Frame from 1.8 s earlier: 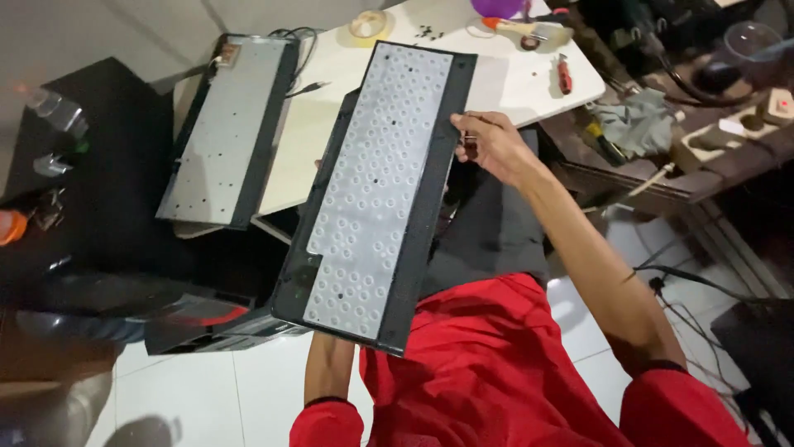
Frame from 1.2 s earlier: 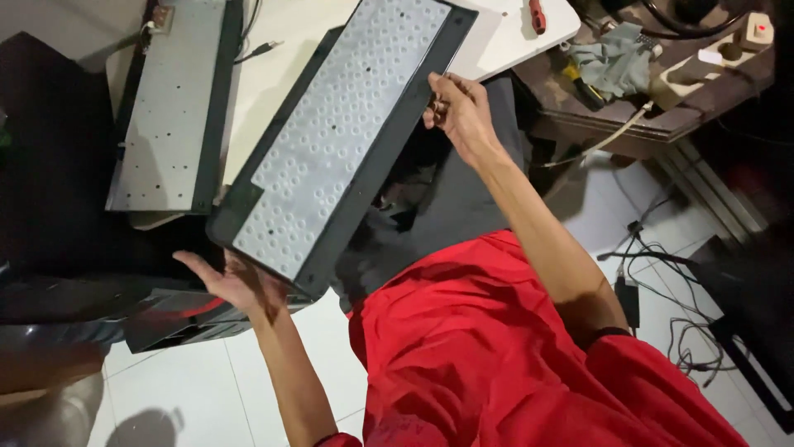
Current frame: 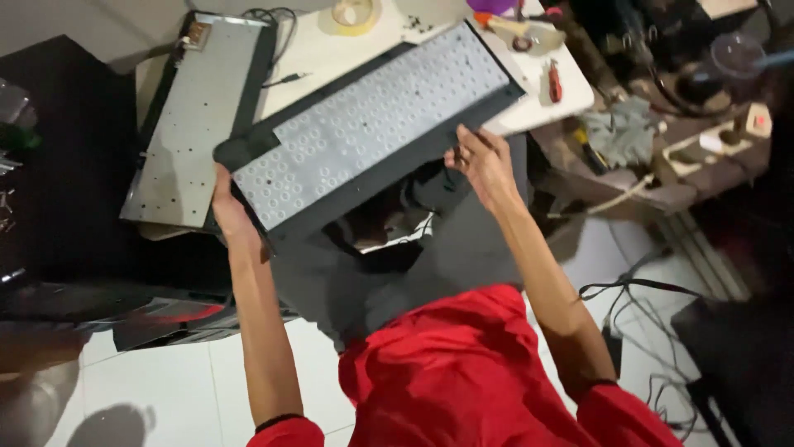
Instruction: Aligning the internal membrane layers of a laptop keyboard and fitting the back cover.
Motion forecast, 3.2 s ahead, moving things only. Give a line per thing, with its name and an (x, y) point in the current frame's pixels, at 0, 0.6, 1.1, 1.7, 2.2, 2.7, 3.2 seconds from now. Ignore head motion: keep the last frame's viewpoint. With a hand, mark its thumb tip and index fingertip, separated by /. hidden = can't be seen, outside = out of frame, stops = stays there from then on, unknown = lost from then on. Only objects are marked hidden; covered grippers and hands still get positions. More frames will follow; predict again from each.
black keyboard top case with translucent rubber dome membrane: (370, 135) (368, 123) (374, 120) (376, 112) (380, 125) (377, 95) (387, 80)
left hand: (220, 162)/(237, 149) (230, 132)/(234, 146) (237, 128)/(234, 140) (241, 115)/(237, 125) (242, 113)/(238, 123) (240, 100)/(237, 110) (281, 101)/(234, 89)
right hand: (455, 131)/(463, 147) (448, 122)/(455, 140) (450, 128)/(452, 144) (456, 112)/(449, 138) (495, 68)/(492, 77) (492, 37)/(494, 32) (487, 28)/(496, 26)

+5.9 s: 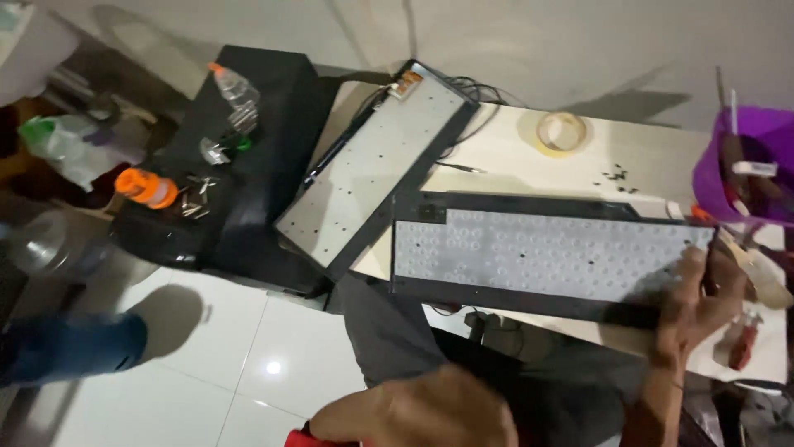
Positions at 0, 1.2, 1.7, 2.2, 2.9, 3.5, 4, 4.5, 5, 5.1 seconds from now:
black keyboard top case with translucent rubber dome membrane: (548, 256) (562, 250) (555, 252) (531, 253) (535, 233) (534, 235) (534, 235) (543, 240) stops
left hand: outside (330, 278)/(310, 268) (331, 261)/(303, 255) (409, 240)/(390, 210) (409, 207)/(390, 179) (411, 201)/(397, 177) (412, 194)/(393, 171) (394, 203)/(385, 184) (400, 202)/(393, 179) (399, 201)/(394, 178)
right hand: (698, 251)/(702, 253) (694, 255)/(699, 246) (687, 240)/(700, 246) (688, 249)/(700, 253) (713, 252)/(708, 247) (686, 260)/(704, 248) (685, 270)/(705, 256) (679, 271)/(688, 257) (680, 267)/(686, 257) (684, 267)/(682, 267)

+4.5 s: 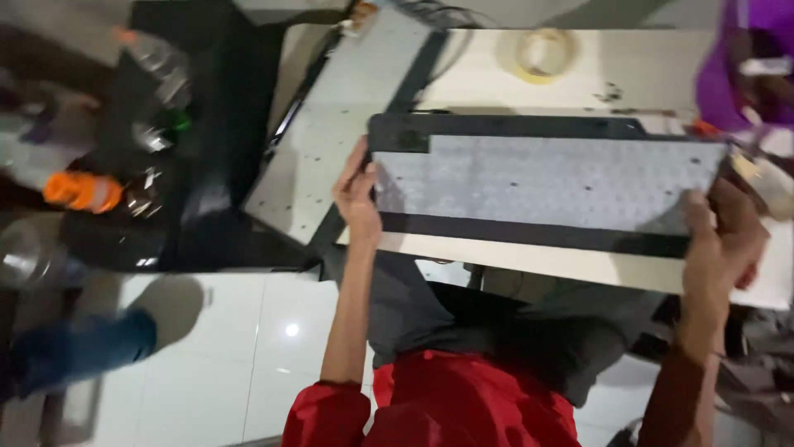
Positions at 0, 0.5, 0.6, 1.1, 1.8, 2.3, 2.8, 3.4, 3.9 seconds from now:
left hand: (372, 166)/(359, 145) (377, 165)/(367, 138) (377, 164)/(367, 137) (369, 160)/(370, 136) (371, 159)/(368, 135) (387, 159)/(373, 129) (412, 160)/(366, 121) (526, 210)/(540, 167) (567, 224)/(580, 174)
right hand: (689, 198)/(698, 181) (690, 194)/(696, 182) (694, 193)/(691, 193) (695, 196)/(685, 197) (691, 195)/(685, 193) (688, 194)/(682, 197) (698, 190)/(697, 195) (721, 195)/(719, 196) (726, 198)/(724, 196)

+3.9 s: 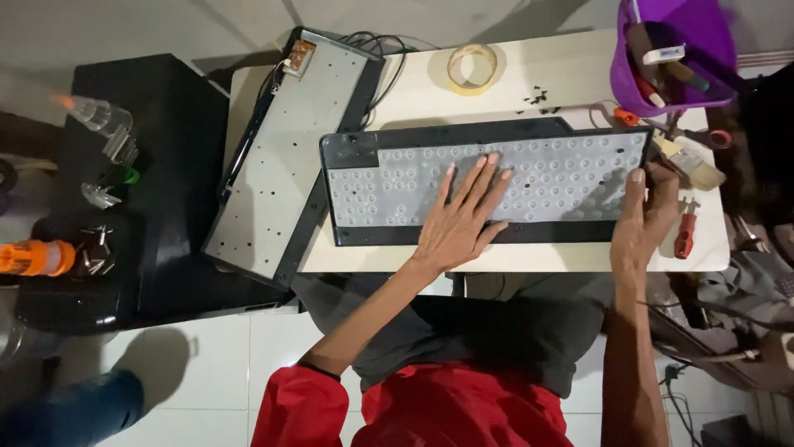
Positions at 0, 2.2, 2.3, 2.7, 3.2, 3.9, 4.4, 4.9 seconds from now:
black keyboard top case with translucent rubber dome membrane: (484, 183) (492, 177) (486, 179) (507, 170) (489, 179) (491, 178) (481, 181) (483, 207)
left hand: (510, 221)/(511, 173) (261, 279)/(255, 269) (260, 280)/(254, 270) (260, 280)/(254, 269) (259, 280)/(253, 269) (286, 267)/(270, 247) (348, 206)/(322, 185) (353, 234)/(336, 215)
right hand: (640, 176)/(641, 174) (631, 185)/(624, 177) (621, 204)/(625, 169) (645, 173)/(638, 174) (630, 179)/(630, 163) (656, 169)/(650, 168) (650, 170)/(645, 168) (651, 191)/(642, 186)

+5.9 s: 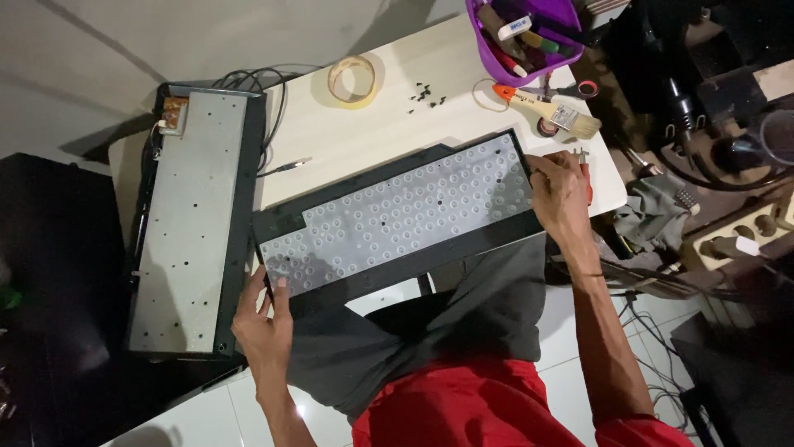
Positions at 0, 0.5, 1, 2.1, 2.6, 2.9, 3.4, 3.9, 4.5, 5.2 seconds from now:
black keyboard top case with translucent rubber dome membrane: (397, 220) (398, 220) (398, 220) (441, 196) (442, 195) (439, 196) (419, 202) (367, 235) (371, 235) (403, 215)
left hand: (282, 284)/(263, 267) (286, 284)/(262, 270) (291, 285)/(262, 267) (253, 266)/(237, 250) (337, 259)/(301, 231) (351, 262)/(311, 236) (288, 271)/(268, 246) (246, 290)/(233, 271) (256, 281)/(237, 265) (293, 263)/(273, 242)
right hand: (540, 171)/(525, 157) (538, 175)/(524, 158) (539, 178)/(525, 155) (555, 143)/(535, 137) (586, 148)/(580, 135) (575, 137)/(573, 126) (555, 145)/(551, 141) (506, 189)/(502, 169) (508, 193)/(505, 173) (538, 169)/(536, 153)

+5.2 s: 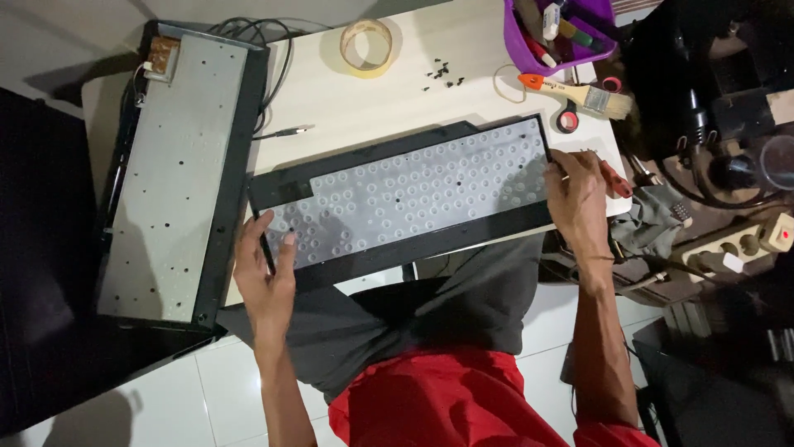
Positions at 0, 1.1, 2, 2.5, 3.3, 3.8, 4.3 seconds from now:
left hand: (290, 236)/(271, 213) (404, 206)/(394, 161) (313, 247)/(273, 221) (276, 243)/(250, 220) (259, 218)/(232, 209) (250, 221)/(215, 208) (234, 216)/(240, 208)
right hand: (549, 167)/(549, 150) (493, 166)/(513, 122) (545, 156)/(545, 143) (558, 154)/(560, 143) (540, 126)/(563, 143) (530, 137)/(556, 139) (562, 133)/(557, 146)

